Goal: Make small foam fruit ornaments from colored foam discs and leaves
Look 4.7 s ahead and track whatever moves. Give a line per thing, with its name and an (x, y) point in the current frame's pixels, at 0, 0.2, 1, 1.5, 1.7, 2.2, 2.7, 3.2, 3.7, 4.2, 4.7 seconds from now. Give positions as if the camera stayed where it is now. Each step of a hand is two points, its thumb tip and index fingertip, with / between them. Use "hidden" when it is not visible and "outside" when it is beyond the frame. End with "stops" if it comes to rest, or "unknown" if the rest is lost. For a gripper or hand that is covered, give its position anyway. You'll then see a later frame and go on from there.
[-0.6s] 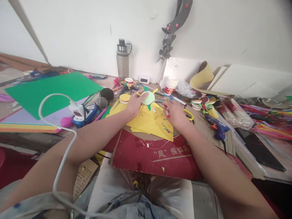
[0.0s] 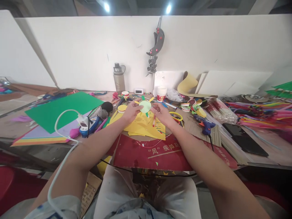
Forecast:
pale green foam disc ornament with leaves: (145, 106) (148, 107) (145, 109) (147, 121) stops
white marker pen: hidden hidden hidden hidden hidden (153, 108) (150, 99) (154, 102) (183, 92) (162, 98) (166, 104)
left hand: (144, 106)/(142, 100) (147, 108)/(145, 104) (146, 108)/(143, 106) (149, 118)/(148, 115) (147, 119)/(147, 115) (146, 110)/(144, 108) (142, 102)/(141, 103) (148, 103)/(143, 110) (146, 105)/(144, 110) (138, 114)/(138, 116) (145, 118)/(140, 121)
right hand: (151, 108)/(151, 106) (149, 109)/(151, 112) (172, 105)/(171, 105) (169, 109)/(169, 108) (165, 109)/(164, 108) (162, 108)/(159, 108) (159, 102)/(157, 100) (152, 100)/(153, 102) (178, 86)/(176, 96) (163, 92)/(164, 99) (158, 101)/(160, 103)

